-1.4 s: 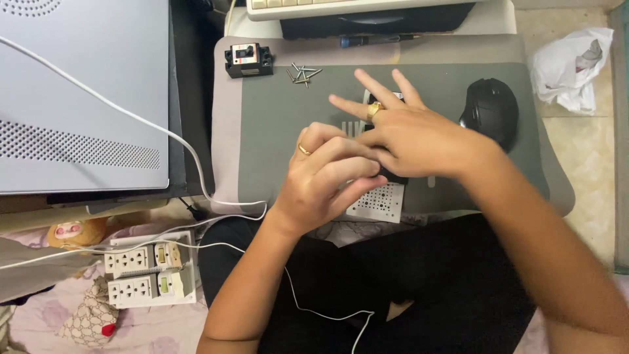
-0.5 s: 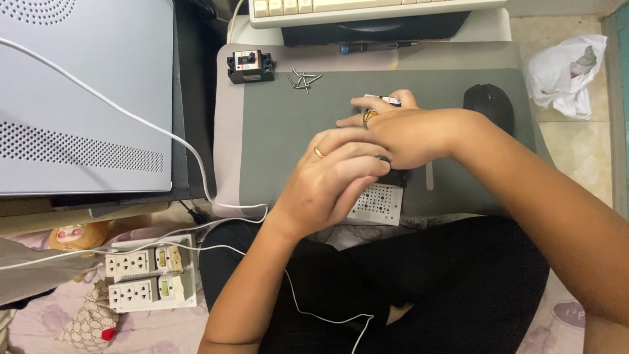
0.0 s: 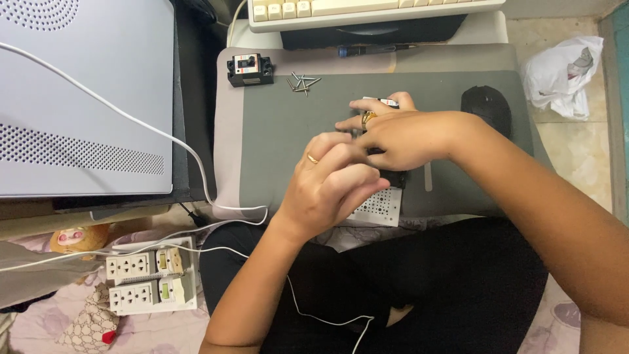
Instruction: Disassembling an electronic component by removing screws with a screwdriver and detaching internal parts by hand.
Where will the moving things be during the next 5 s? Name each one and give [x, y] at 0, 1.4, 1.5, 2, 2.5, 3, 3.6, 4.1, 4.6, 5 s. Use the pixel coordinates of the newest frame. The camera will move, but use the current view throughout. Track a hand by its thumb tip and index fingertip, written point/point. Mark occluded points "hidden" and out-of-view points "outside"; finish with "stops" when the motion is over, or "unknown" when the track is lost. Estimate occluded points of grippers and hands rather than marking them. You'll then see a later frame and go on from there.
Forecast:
black screwdriver: hidden [376, 153] [364, 156] [362, 163] [359, 171] [357, 178] [357, 183] [365, 187] [364, 187] [352, 184]
left hand: [383, 179]/[382, 169] [372, 169]/[381, 155] [379, 171]/[377, 157] [377, 176]/[383, 164] [381, 185]/[383, 173] [385, 188]/[382, 188] [383, 194]/[383, 189] [379, 187]/[383, 191] [376, 186]/[380, 196] [359, 193]/[360, 195]
right hand: [368, 157]/[359, 159] [368, 156]/[360, 159] [365, 157]/[360, 159] [371, 156]/[359, 160] [368, 160]/[360, 160] [365, 160]/[357, 157] [366, 165]/[352, 160] [362, 164]/[352, 163] [357, 164]/[359, 164] [356, 159]/[357, 167]

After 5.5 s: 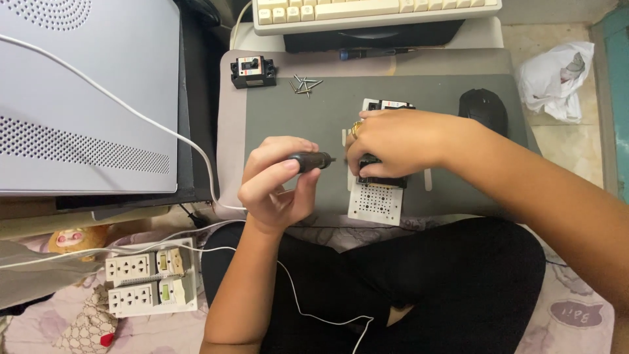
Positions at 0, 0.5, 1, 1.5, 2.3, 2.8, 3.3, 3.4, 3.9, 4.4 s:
black screwdriver: [310, 160] [283, 157] [270, 157] [314, 157] [409, 165] hidden hidden hidden hidden hidden
left hand: [317, 166]/[294, 165] [291, 162]/[258, 163] [278, 160]/[238, 168] [322, 159]/[293, 154] [406, 174]/[412, 156] [400, 172]/[428, 165] [398, 176]/[417, 170] [403, 180]/[413, 169] [412, 180]/[431, 171] [403, 175]/[420, 162]
right hand: [364, 173]/[361, 176] [356, 168]/[364, 168] [315, 85]/[321, 86] [402, 155]/[416, 135] [369, 183]/[385, 172] [370, 177]/[392, 182] [374, 179]/[391, 180] [374, 179]/[390, 182] [383, 184]/[396, 184] [387, 179]/[393, 180]

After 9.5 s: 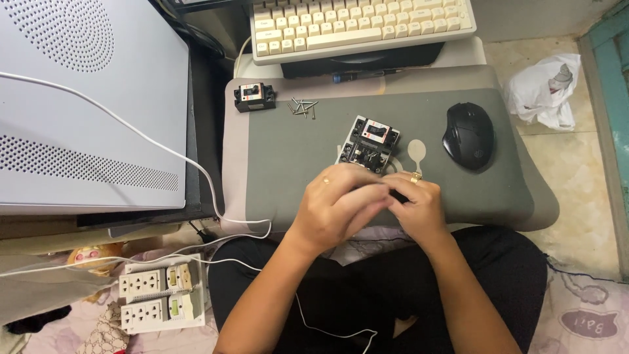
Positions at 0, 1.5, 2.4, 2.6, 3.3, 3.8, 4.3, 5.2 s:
black screwdriver: [383, 184] [370, 185] [321, 204] [270, 173] [248, 150] [240, 160] [208, 171] [247, 159]
black circuit breaker: hidden hidden [353, 186] [353, 186] [353, 186] [345, 187] [261, 124] [257, 115]
silver screw: hidden hidden [386, 191] [363, 170] [307, 120] stops
left hand: [384, 199]/[391, 184] [378, 185]/[372, 180] [332, 217]/[290, 227] [279, 180]/[233, 189] [253, 141]/[220, 138] [239, 151]/[205, 142] [204, 175]/[165, 170] [255, 159]/[211, 143]
right hand: [375, 189]/[380, 192] [373, 188]/[375, 191] [376, 185]/[381, 188] [349, 147]/[352, 149] [323, 127]/[327, 116] [342, 200]/[336, 169] [273, 137]/[262, 112] [307, 133]/[301, 119]

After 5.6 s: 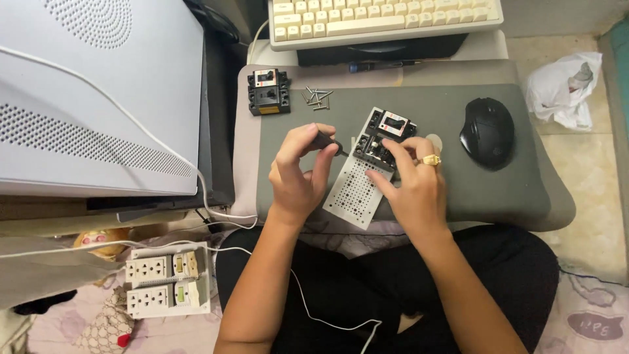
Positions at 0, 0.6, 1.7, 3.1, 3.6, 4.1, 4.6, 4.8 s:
black screwdriver: [324, 143] [352, 153] [364, 157] [384, 167] [377, 167] stops
white perforated mounting plate with breakers: [370, 168] [377, 190] [376, 190] [385, 178] stops
left hand: [336, 138]/[311, 121] [365, 155]/[352, 136] [371, 161]/[373, 147] [377, 173]/[390, 165] [381, 179]/[384, 167] [379, 178]/[381, 162] [380, 181]/[383, 166] [374, 173]/[390, 161]
right hand: [368, 171]/[383, 143] [384, 182]/[382, 162] [367, 185]/[379, 161] [363, 200]/[371, 171] [361, 193]/[368, 163] [360, 192]/[369, 163] [360, 192]/[367, 156] [361, 192]/[374, 166]

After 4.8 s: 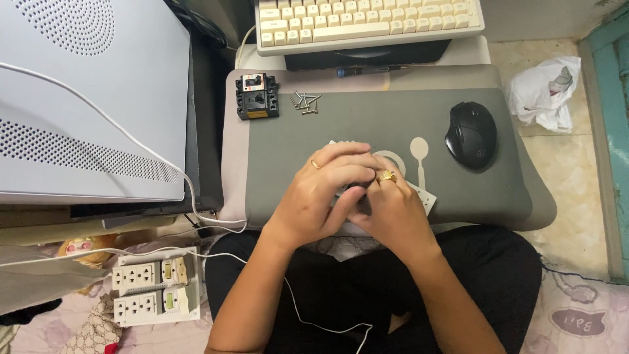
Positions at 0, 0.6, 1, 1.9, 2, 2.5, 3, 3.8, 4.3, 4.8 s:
black screwdriver: [364, 179] [370, 175] [377, 181] [370, 177] [359, 184] [366, 174] [358, 175] [350, 176] [363, 187] [360, 179]
left hand: [363, 183]/[378, 170] [365, 186]/[374, 176] [363, 188]/[375, 180] [363, 186]/[376, 172] [369, 191]/[367, 176] [364, 183]/[369, 163] [360, 189]/[363, 164] [358, 184]/[351, 166] [360, 187]/[370, 168] [361, 187]/[367, 165]
right hand: [354, 199]/[365, 174] [353, 202]/[360, 169] [350, 199]/[362, 168] [349, 203]/[366, 177] [355, 202]/[358, 166] [350, 199]/[359, 168] [355, 198]/[360, 164] [359, 198]/[355, 162] [355, 197]/[363, 169] [358, 195]/[361, 165]

